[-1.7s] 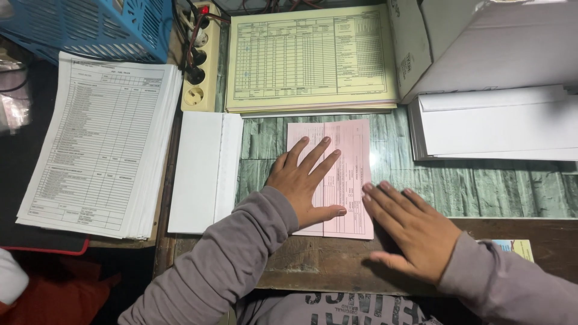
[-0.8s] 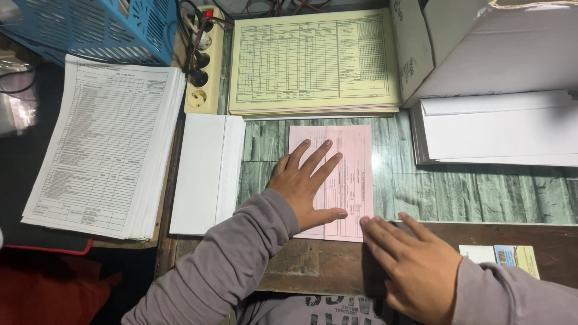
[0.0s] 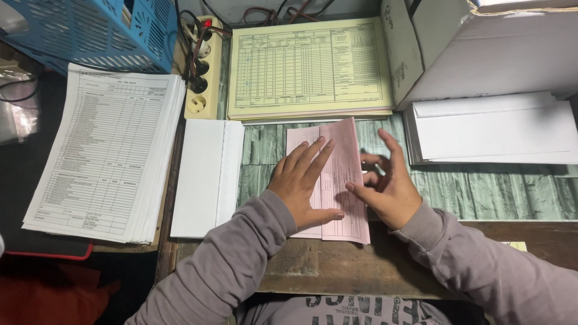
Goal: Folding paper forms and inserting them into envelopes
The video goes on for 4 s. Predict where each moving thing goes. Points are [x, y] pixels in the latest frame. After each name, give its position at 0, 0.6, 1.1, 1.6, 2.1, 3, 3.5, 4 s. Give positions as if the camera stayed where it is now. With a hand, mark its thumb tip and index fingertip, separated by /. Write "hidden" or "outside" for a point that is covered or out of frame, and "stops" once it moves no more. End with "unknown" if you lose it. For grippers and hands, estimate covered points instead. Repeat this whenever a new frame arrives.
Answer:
pink paper form: [332, 182] [333, 194] [329, 177] [329, 191] [345, 189] stops
left hand: [344, 220]/[331, 145] [263, 142]/[300, 149] [306, 174]/[294, 163] [301, 168]/[286, 170] [329, 186]/[335, 177] [347, 226]/[349, 174] [352, 227]/[356, 172] [357, 239]/[342, 205]
right hand: [352, 185]/[386, 131] [370, 184]/[376, 182] [374, 181]/[364, 182] [350, 202]/[347, 167] [352, 201]/[348, 168] [371, 224]/[361, 161] [370, 225]/[359, 164] [372, 225]/[357, 174]

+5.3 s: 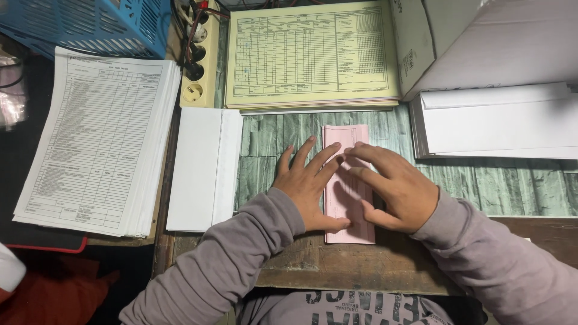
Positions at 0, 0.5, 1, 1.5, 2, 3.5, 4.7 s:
pink paper form: [349, 185] [348, 188] [347, 189] [347, 193] [351, 184] [333, 222] [370, 180]
white envelope: [502, 121] [502, 121] [502, 121] [502, 121] [502, 121] [387, 184] [317, 148]
left hand: [347, 224]/[340, 161] [351, 227]/[334, 168] [341, 280]/[334, 199] [352, 238]/[325, 232] [349, 181]/[337, 185] [318, 170]/[326, 173] [317, 151]/[286, 112]
right hand: [359, 202]/[344, 171] [339, 175]/[320, 139] [337, 180]/[316, 142] [344, 177]/[321, 140] [434, 138]/[439, 129] [427, 124]/[422, 110] [370, 178]/[359, 142]

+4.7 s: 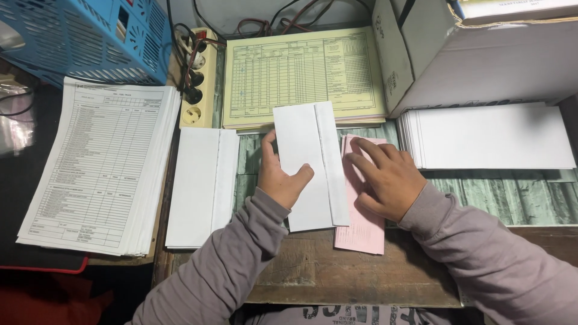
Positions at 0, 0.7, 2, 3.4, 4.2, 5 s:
pink paper form: [361, 195] [390, 207] [350, 153] [368, 154] [358, 164] [352, 162]
white envelope: [310, 166] [307, 170] [313, 172] [319, 174] [321, 180] [316, 159]
left hand: [309, 169]/[279, 132] [320, 177]/[304, 155] [301, 167]/[272, 122] [309, 167]/[282, 127] [302, 151]/[300, 134] [305, 168]/[286, 122]
right hand: [361, 193]/[349, 159] [373, 202]/[360, 182] [360, 163]/[363, 139] [374, 152]/[386, 121] [367, 152]/[358, 147] [367, 152]/[349, 145]

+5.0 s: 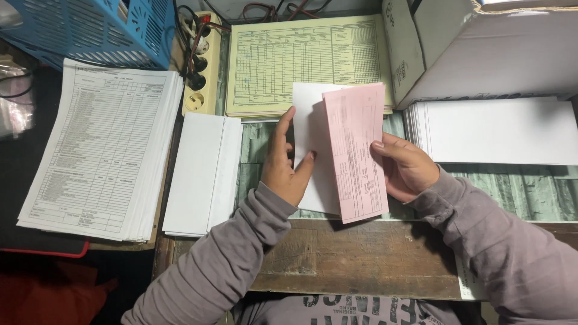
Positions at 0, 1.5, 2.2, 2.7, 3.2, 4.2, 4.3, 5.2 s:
pink paper form: [357, 153] [351, 185] [358, 204] [380, 160] [356, 179] [368, 141] [363, 145] [359, 159]
white envelope: [321, 149] [308, 157] [316, 164] [298, 158] [297, 155] [295, 153] [295, 154] [301, 158]
left hand: [309, 158]/[291, 110] [325, 159]/[278, 112] [337, 174]/[283, 113] [323, 165]/[258, 107] [319, 160]/[257, 104] [316, 163]/[257, 107] [317, 164]/[258, 108] [324, 169]/[257, 110]
right hand: [372, 143]/[354, 136] [361, 171]/[337, 154] [362, 193]/[340, 193] [388, 163]/[372, 153] [370, 182]/[349, 144] [378, 147]/[388, 122] [369, 153]/[386, 119] [352, 177]/[352, 123]

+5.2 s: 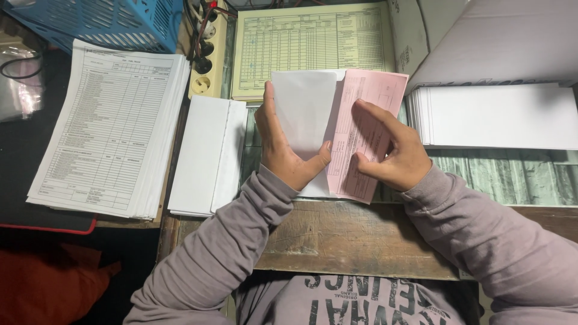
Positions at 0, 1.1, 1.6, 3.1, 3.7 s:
left hand: [329, 145]/[265, 84] [340, 148]/[269, 82] [339, 150]/[268, 81] [343, 155]/[271, 79] [330, 135]/[260, 87]
right hand: [356, 154]/[358, 99] [357, 156]/[349, 120] [363, 155]/[361, 106] [380, 128]/[371, 85] [357, 136]/[388, 68]

